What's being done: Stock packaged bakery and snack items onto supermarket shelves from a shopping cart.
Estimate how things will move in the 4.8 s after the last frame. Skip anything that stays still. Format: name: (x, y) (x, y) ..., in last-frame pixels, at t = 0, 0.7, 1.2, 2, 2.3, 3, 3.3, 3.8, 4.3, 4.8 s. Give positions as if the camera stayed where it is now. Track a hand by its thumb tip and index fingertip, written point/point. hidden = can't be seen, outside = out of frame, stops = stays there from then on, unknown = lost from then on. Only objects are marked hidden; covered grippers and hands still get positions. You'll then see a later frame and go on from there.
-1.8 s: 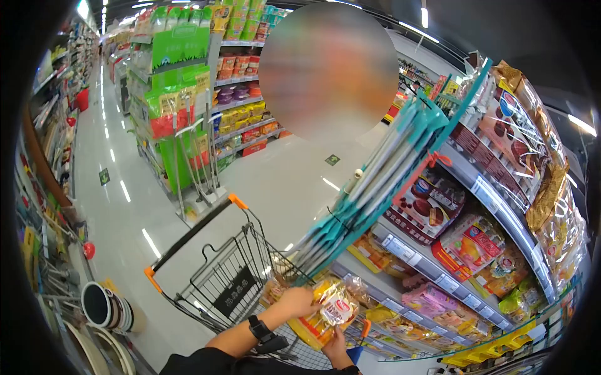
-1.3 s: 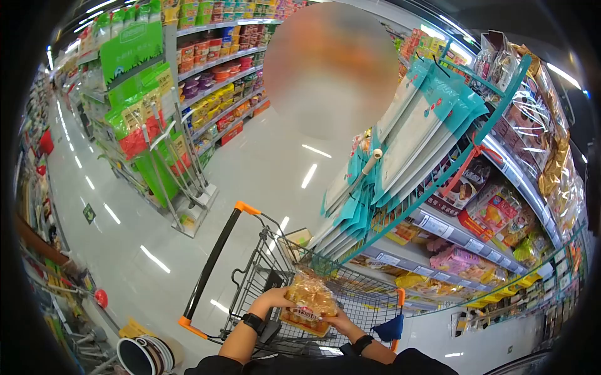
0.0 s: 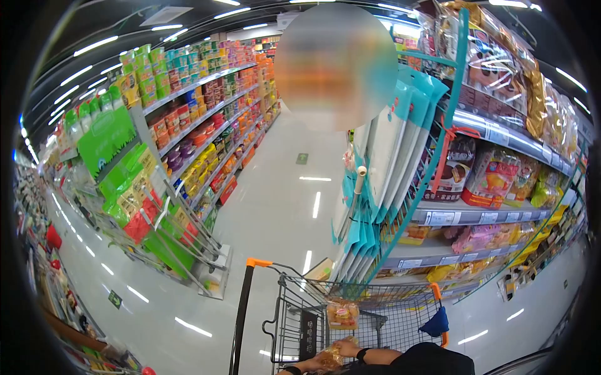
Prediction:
yellow bag of bread rolls: (329, 357) (339, 339) (331, 340) stops
pink snack pack: (474, 240) (474, 240) (474, 240) (489, 238) (492, 239) (495, 250) (514, 252) (444, 286) (377, 329) (344, 349)
left hand: (334, 360)/(332, 349) (375, 322)/(370, 303) (447, 275)/(438, 257) (478, 247)/(473, 241) (480, 243)/(472, 237) (476, 264)/(467, 244) (491, 292)/(491, 267) (436, 316)/(421, 299) (363, 335)/(357, 331) (338, 354)/(339, 355)
right hand: (335, 352)/(331, 345) (410, 295)/(409, 289) (491, 261)/(495, 255) (497, 232)/(501, 234) (496, 230)/(500, 232) (498, 242)/(497, 243) (511, 250)/(511, 243) (444, 282)/(445, 274) (391, 312)/(396, 311) (351, 336)/(359, 332)

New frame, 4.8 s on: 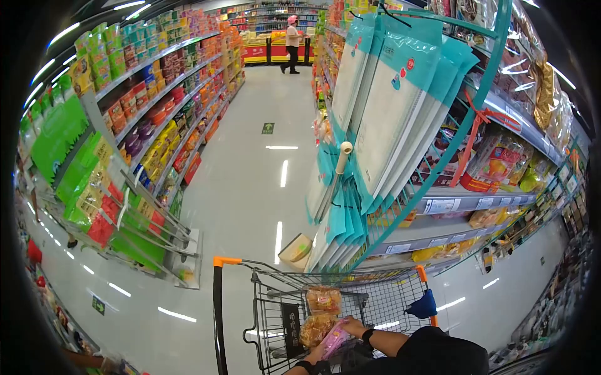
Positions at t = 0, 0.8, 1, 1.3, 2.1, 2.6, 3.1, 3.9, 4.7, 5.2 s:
pink snack pack: (333, 339) (335, 330) (325, 332) (312, 329) stops
yellow bag of bread rolls: (399, 215) (399, 215) (399, 215) (399, 215) (397, 217) (390, 221) (375, 215) (404, 265) (344, 329) (334, 334)
left hand: (329, 344)/(329, 344) (335, 347)/(337, 346) (350, 348)/(345, 346) (371, 317)/(361, 310) (405, 227)/(382, 220) (405, 224)/(382, 217) (406, 233)/(381, 226) (414, 278)/(403, 267) (348, 344)/(331, 341) (337, 353)/(316, 340)
right hand: (339, 324)/(346, 318) (346, 328)/(347, 328) (355, 325)/(354, 328) (398, 284)/(396, 289) (424, 210)/(423, 194) (412, 213)/(414, 195) (398, 205)/(400, 194) (442, 269)/(432, 259) (369, 333)/(360, 321) (346, 333)/(338, 323)

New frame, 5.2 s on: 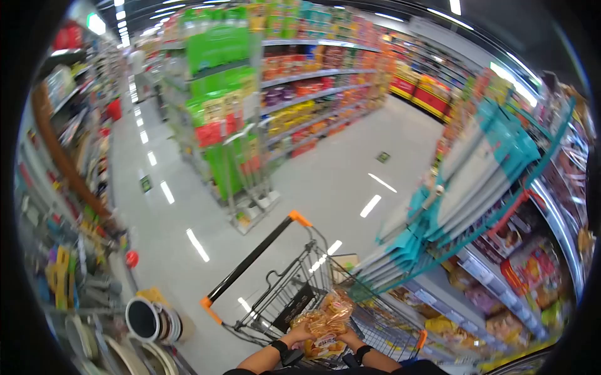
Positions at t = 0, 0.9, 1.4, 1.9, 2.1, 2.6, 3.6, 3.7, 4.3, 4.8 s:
yellow bag of bread rolls: (323, 335) (319, 341) (317, 338) (335, 336) (336, 343) stops
left hand: (319, 341)/(313, 322) (306, 347)/(310, 340) (310, 347)/(312, 335) (346, 366)/(332, 354) outside/(345, 374) outside outside outside outside (430, 361)/(424, 356)
right hand: (333, 339)/(335, 328) (326, 339)/(340, 331) (327, 347)/(340, 335) outside/(339, 370) outside outside outside outside outside/(381, 374) (458, 339)/(462, 327)

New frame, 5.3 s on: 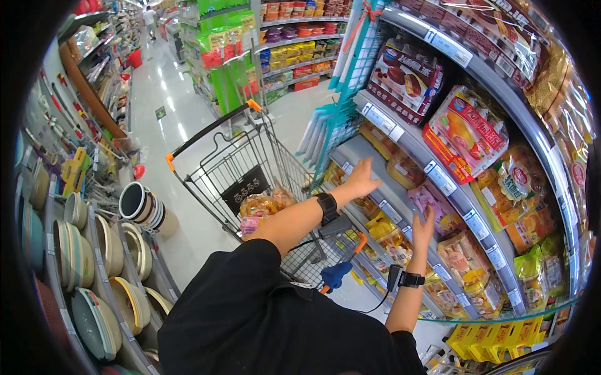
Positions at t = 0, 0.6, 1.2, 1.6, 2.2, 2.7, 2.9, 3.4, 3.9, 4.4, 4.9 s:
pink snack pack: (435, 208) (427, 205) (433, 214) (420, 202) (386, 230) (255, 225) (224, 229) (230, 227) (245, 225) (220, 234) (209, 234)
left hand: (379, 181)/(370, 157) (406, 188)/(404, 174) (432, 207)/(429, 183) (418, 211)/(417, 178) (358, 270)/(362, 238) (219, 259)/(197, 227) (193, 251)/(171, 220) (192, 245)/(177, 213) (211, 259)/(206, 226) (212, 283)/(216, 260) (199, 284)/(201, 263)
right hand: (414, 214)/(427, 204) (428, 206)/(443, 203) (452, 227)/(461, 228) (456, 231)/(452, 220) (423, 257)/(423, 238) (280, 238)/(291, 226) (250, 236)/(255, 230) (256, 241)/(250, 238) (262, 250)/(252, 240) unknown

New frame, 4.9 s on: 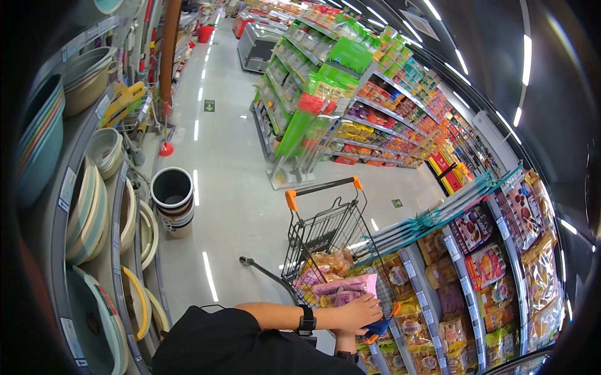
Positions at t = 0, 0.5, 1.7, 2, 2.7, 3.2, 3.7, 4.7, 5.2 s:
pink snack pack: (346, 291) (341, 280) (324, 255) (326, 247) (341, 215) (336, 227) (326, 232) (306, 253) (306, 265)
left hand: (366, 330)/(380, 315) (361, 316)/(375, 301) (330, 235)/(337, 232) (301, 181)/(310, 183) (264, 169)/(266, 175) (267, 170)/(267, 175) (274, 186)/(273, 188) (297, 201)/(296, 188) (311, 192)/(308, 192)

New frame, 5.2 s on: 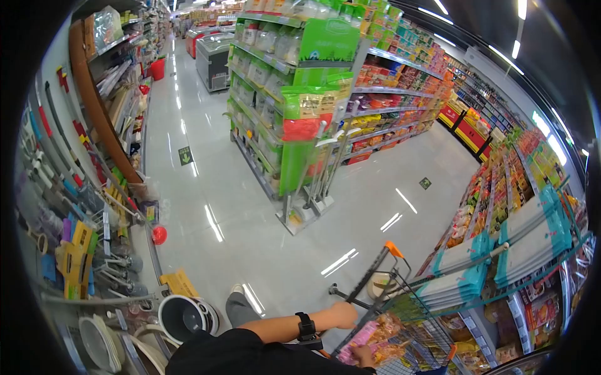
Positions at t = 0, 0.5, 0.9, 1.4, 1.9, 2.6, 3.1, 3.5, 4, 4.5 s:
left hand: (349, 325)/(345, 321) (272, 243)/(274, 240) (257, 228)/(258, 228) (261, 238)/(263, 237) (267, 235)/(267, 232) (340, 324)/(328, 323) (332, 338)/(332, 332) outside outside outside
right hand: (349, 348)/(352, 352) (384, 314)/(377, 318) (366, 291)/(370, 304) (350, 287)/(355, 295) (355, 292)/(360, 296) (356, 285)/(356, 290) (351, 289)/(348, 295) (348, 331)/(361, 324) outside outside

